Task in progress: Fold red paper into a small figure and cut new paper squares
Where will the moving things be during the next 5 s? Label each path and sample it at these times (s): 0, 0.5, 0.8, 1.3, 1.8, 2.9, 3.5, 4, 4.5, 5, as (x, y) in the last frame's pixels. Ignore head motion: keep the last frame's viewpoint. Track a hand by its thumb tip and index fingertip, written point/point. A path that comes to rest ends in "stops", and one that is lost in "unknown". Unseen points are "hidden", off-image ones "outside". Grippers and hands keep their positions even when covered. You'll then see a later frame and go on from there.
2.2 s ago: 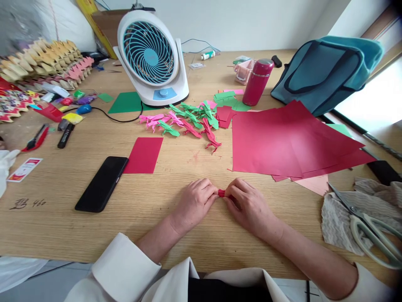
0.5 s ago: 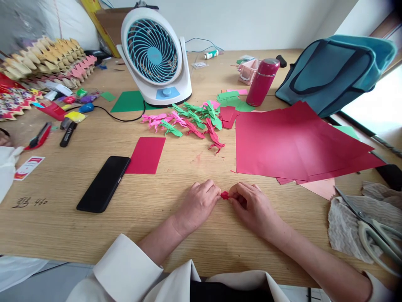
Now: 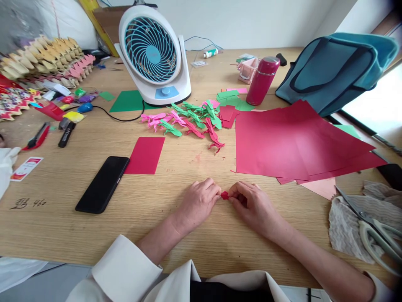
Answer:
small folded red paper figure: (225, 195) (224, 195) (224, 195) (229, 196) (231, 197) (234, 197) stops
left hand: (218, 194)/(218, 198) (216, 195)/(218, 199) (215, 195)/(216, 199) (219, 212)/(232, 199) (221, 216)/(230, 199) (224, 218)/(232, 200) (224, 217)/(232, 200) stops
right hand: (235, 198)/(231, 200) (235, 198)/(233, 202) (236, 197)/(233, 201) (237, 198)/(234, 201) (239, 198)/(238, 201) (243, 199)/(245, 206) (242, 198)/(237, 206) (240, 198)/(234, 201) stops

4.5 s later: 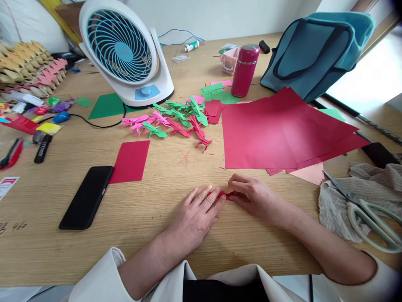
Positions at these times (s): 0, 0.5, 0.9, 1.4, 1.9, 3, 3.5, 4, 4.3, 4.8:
small folded red paper figure: (225, 195) (226, 196) (226, 197) (223, 193) (220, 193) (216, 195) (224, 197) (206, 191) (193, 184) (199, 185)
left hand: (216, 215)/(225, 198) (216, 214)/(224, 198) (217, 220)/(223, 198) (217, 221)/(223, 196) (220, 221)/(223, 197) (213, 196)/(211, 192) (222, 197)/(220, 199) (208, 180)/(200, 186) (193, 171)/(193, 178) (199, 174)/(196, 181)
right hand: (230, 194)/(229, 199) (232, 194)/(226, 199) (236, 197)/(225, 199) (235, 209)/(226, 204) (235, 209)/(225, 201) (232, 209)/(224, 203) (228, 202)/(227, 201) (200, 190)/(211, 194) (188, 183)/(199, 186) (193, 181)/(202, 186)

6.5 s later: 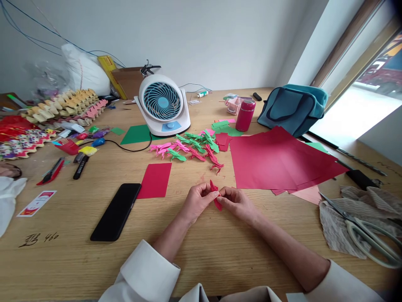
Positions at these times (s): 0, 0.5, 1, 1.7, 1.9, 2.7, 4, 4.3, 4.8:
right hand: (216, 197)/(218, 203) (215, 197)/(219, 203) (214, 200)/(220, 205) (215, 203)/(220, 205) (216, 202)/(221, 205) (218, 194)/(220, 203) (220, 193)/(222, 196) (219, 192)/(221, 193) (218, 193)/(220, 197)

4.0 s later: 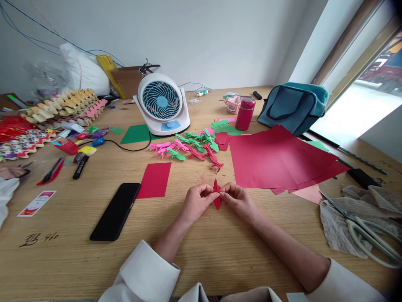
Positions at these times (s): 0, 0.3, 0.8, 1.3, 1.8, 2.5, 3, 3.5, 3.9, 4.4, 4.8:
left hand: (220, 193)/(214, 198) (221, 193)/(216, 199) (219, 191)/(211, 198) (221, 192)/(217, 195) (222, 192)/(222, 188) (218, 191)/(218, 192) stops

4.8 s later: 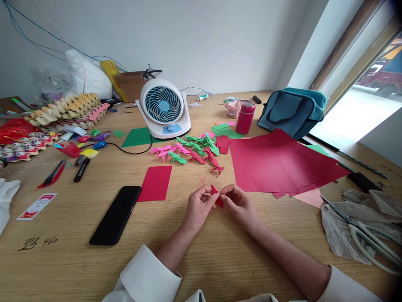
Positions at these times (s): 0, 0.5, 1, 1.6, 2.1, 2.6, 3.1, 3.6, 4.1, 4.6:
small folded red paper figure: (217, 197) (221, 194) (225, 195) (226, 197) (226, 196) (226, 196) (226, 194) (220, 194) (222, 199) (222, 201)

